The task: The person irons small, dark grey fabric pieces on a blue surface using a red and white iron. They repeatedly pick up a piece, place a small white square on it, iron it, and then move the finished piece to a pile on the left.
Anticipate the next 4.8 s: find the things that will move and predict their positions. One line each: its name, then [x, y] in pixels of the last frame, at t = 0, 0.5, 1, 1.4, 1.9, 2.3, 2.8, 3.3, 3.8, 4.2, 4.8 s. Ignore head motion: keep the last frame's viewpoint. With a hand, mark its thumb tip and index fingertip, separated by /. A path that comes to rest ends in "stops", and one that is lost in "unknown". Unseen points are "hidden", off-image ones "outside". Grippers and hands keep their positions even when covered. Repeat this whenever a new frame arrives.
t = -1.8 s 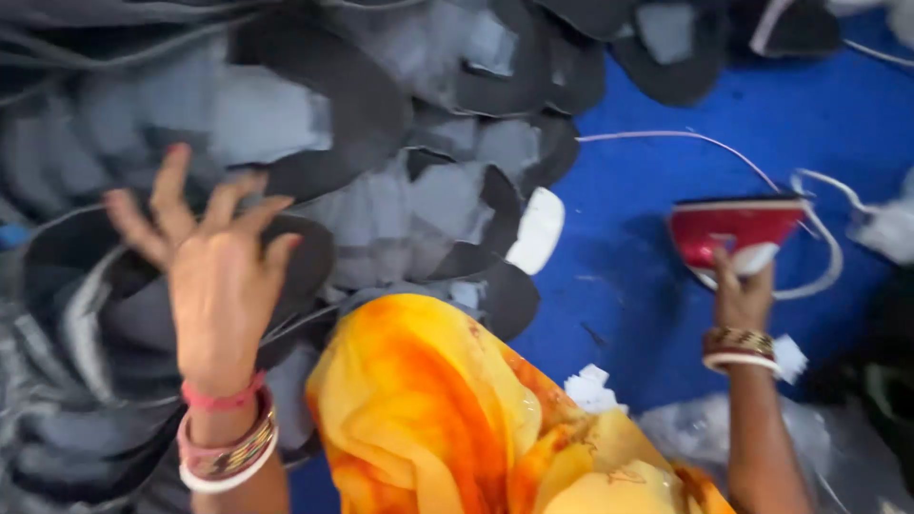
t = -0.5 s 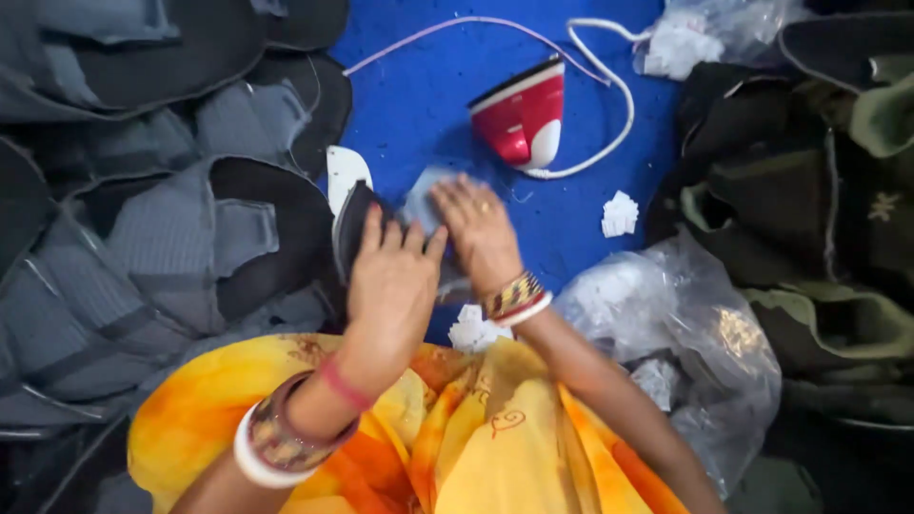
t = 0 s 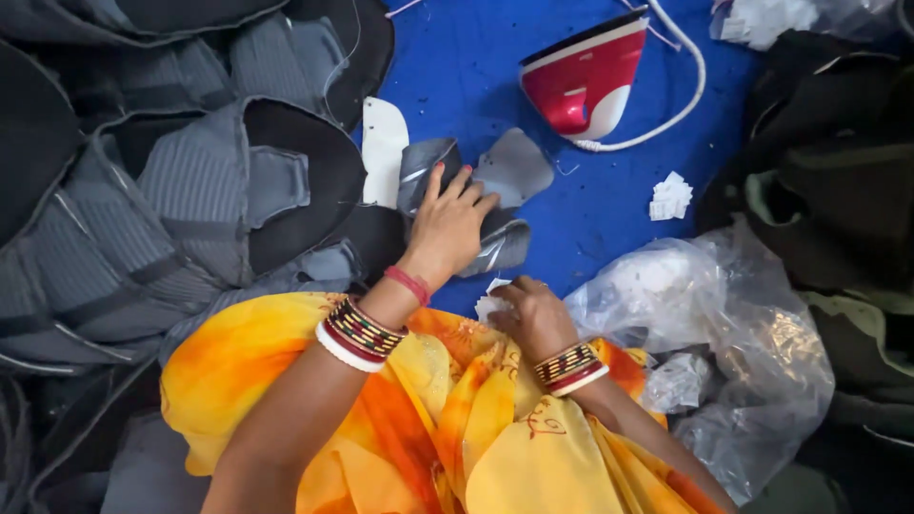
red and white iron: [586, 83] [586, 83] [586, 83] [586, 83] [586, 83] [586, 83] [573, 87] [540, 143] [512, 155] [519, 182] [594, 93]
grey fabric shoe upper: [471, 200] [465, 201] [460, 206] [454, 209] [455, 210] [455, 213] [460, 217] [460, 215] [456, 218] [456, 222] outside
small white label: [498, 288] [531, 288] [511, 175] [510, 173] [508, 170] [511, 170] [511, 170] [511, 170] hidden hidden hidden
left hand: [477, 218]/[494, 194] [479, 216]/[490, 202] [474, 221]/[491, 194] [473, 215]/[489, 180] [477, 218]/[497, 178] [484, 215]/[500, 175] [486, 217]/[504, 180] [493, 212]/[494, 199] [495, 227]/[481, 221] [507, 222]/[487, 219] outside
right hand: [496, 315]/[496, 297] [544, 288]/[538, 285] [525, 179]/[528, 172] [531, 168]/[519, 169] [517, 163]/[513, 153] [526, 164]/[535, 156] [576, 89]/[599, 95] [516, 136]/[561, 129] [493, 152]/[540, 148] [507, 177]/[553, 164] [613, 114]/[617, 101]

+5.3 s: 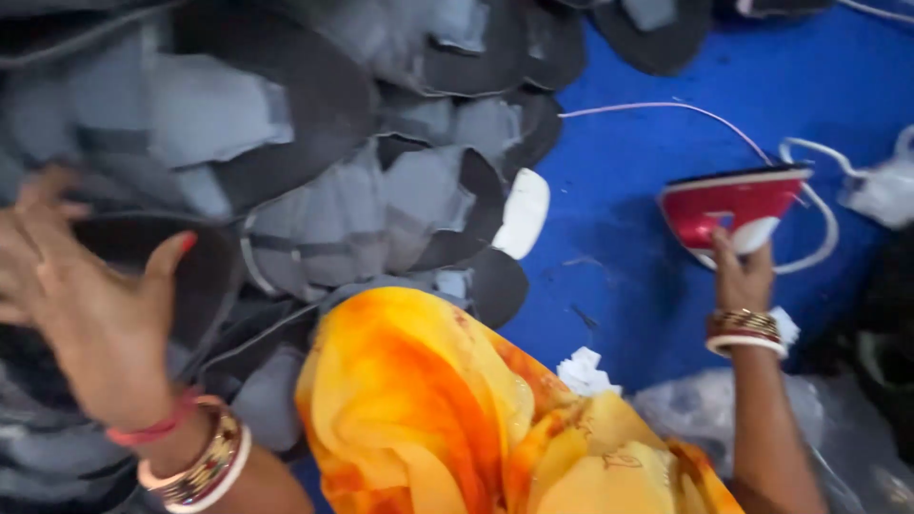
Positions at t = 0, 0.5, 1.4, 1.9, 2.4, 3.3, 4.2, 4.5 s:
red and white iron: [733, 214] [737, 203] [737, 203] [737, 203] [737, 203] [737, 203] [661, 238] [639, 250]
grey fabric shoe upper: [150, 293] [371, 280] [573, 269] [576, 286] [567, 281] stops
small white label: hidden hidden hidden [595, 356] [642, 298] [629, 253] [629, 253] hidden
right hand: [720, 235]/[736, 220] [767, 273]/[800, 275] [639, 261]/[638, 226] [590, 378]/[591, 367] [652, 302]/[647, 300] [668, 256]/[688, 256] [634, 223]/[673, 231] [621, 235]/[655, 249]

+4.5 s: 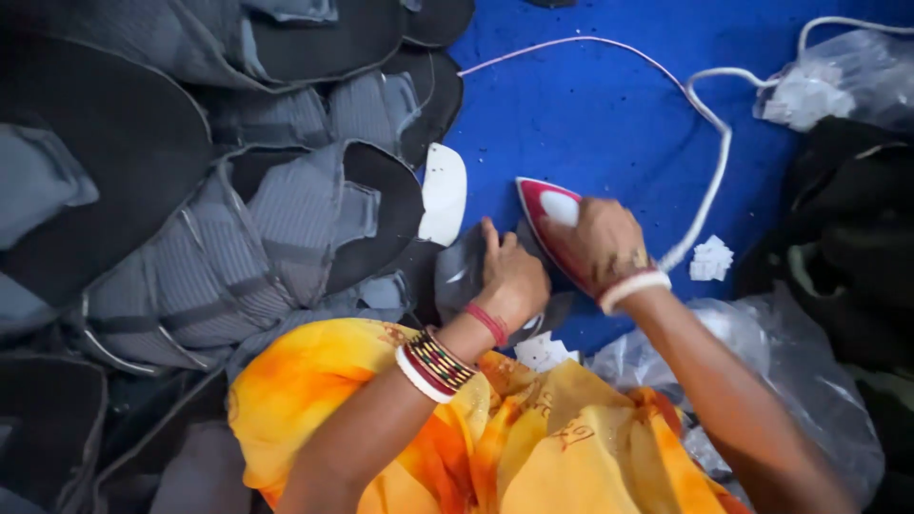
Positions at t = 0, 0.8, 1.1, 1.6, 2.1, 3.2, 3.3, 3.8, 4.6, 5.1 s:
red and white iron: [564, 228] [574, 208] [610, 122] [611, 174] [638, 177] stops
grey fabric shoe upper: [500, 278] [511, 285] [511, 301] hidden hidden hidden hidden hidden hidden hidden
grey fabric shoe upper: hidden hidden outside outside [193, 295] [482, 280] [486, 280] [494, 286] [496, 288] [492, 293]
small white label: hidden hidden hidden hidden hidden hidden hidden [714, 277] [553, 249] [556, 244]
left hand: [542, 277]/[522, 274] [566, 307]/[530, 282] [497, 267]/[511, 247] outside [121, 416]/[25, 426] [547, 321]/[537, 282] [549, 317]/[537, 280] [552, 307]/[533, 274] [551, 314]/[539, 262] [554, 315]/[544, 247]
right hand: [544, 215]/[582, 221] [551, 184]/[588, 189] [612, 139]/[619, 135] [616, 189]/[624, 174] [679, 211]/[704, 203] [654, 289]/[653, 269] [687, 293]/[698, 278] [705, 286]/[716, 286] [565, 251]/[566, 248] [572, 245]/[592, 243]

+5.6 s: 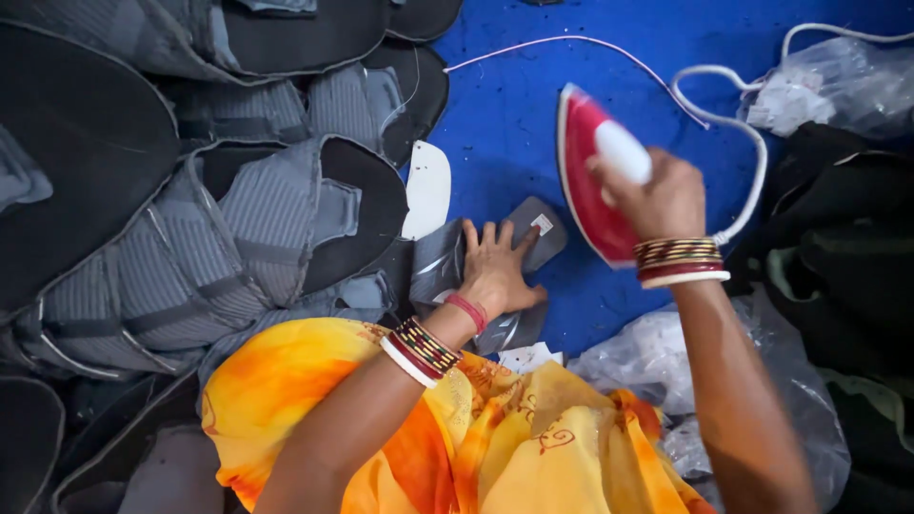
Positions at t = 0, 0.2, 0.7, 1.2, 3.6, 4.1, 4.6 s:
red and white iron: [607, 171] [591, 209] [570, 192] [545, 209] hidden [684, 202] [684, 202]
grey fabric shoe upper: hidden hidden hidden hidden [25, 356] [24, 432] [508, 148]
stack of grey shoe uppers: hidden hidden hidden hidden outside outside [52, 476]
left hand: [542, 294]/[534, 228] [542, 295]/[532, 227] [545, 294]/[513, 262] [509, 301]/[470, 211] outside outside outside
right hand: [599, 160]/[622, 165] [568, 195]/[611, 197] [540, 182]/[579, 183] [520, 201]/[560, 201] [428, 346]/[417, 304] outside outside/[332, 475]

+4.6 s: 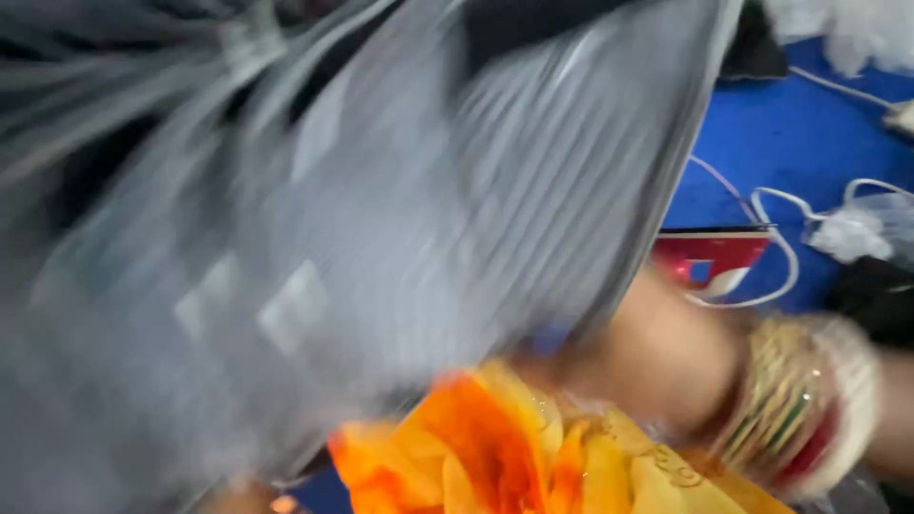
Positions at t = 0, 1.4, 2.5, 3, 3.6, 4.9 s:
grey fabric shoe upper: [571, 186] [552, 255] [453, 295] stops
stack of grey shoe uppers: [286, 243] [612, 136] stops
left hand: [321, 464]/[180, 455] [534, 213]/[537, 202] [506, 326]/[529, 303] [501, 321]/[528, 300] [506, 324]/[532, 302] [511, 323]/[535, 301]
right hand: [497, 361]/[469, 294] [567, 298]/[593, 276] [696, 509]/[691, 487] outside/[721, 512] outside [712, 495]/[721, 488]

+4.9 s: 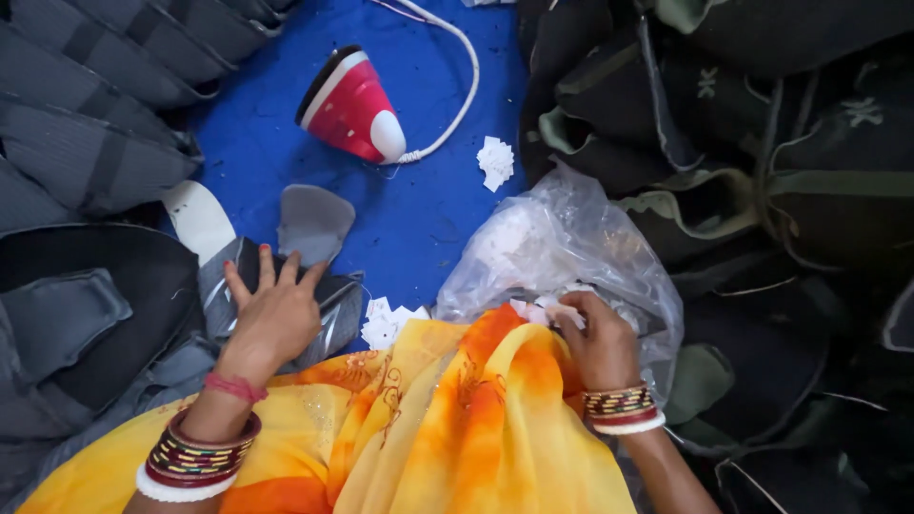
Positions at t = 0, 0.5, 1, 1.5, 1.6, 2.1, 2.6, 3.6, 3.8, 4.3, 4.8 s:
red and white iron: [353, 107] [353, 107] [353, 107] [353, 107] [353, 107] [353, 107] [353, 107] [330, 205] [324, 206] [318, 226] [321, 229]
grey fabric shoe upper: [283, 283] [287, 286] [285, 285] [300, 290] [304, 290] [296, 300] [293, 306] [294, 298] [289, 298] [293, 303] [296, 303]
small white label: hidden [563, 302] [561, 317] [439, 269] [397, 252] [342, 242] [323, 228] [326, 222] hidden hidden hidden
left hand: [309, 305]/[319, 262] [315, 304]/[322, 264] [317, 298]/[318, 261] [332, 285]/[319, 263] [334, 284]/[320, 262] [335, 288]/[317, 265] [343, 300]/[319, 240] [349, 288]/[322, 228] [346, 286]/[320, 232] [353, 291]/[324, 271] [324, 315]/[231, 224]
right hand: [560, 314]/[565, 301] [567, 294]/[569, 290] [577, 313]/[575, 306] [470, 271]/[452, 262] [418, 259]/[404, 246] [350, 238]/[343, 232] [331, 224]/[330, 216] [316, 206]/[360, 180] [307, 210]/[349, 189] [299, 229]/[339, 203] [302, 233]/[341, 207]

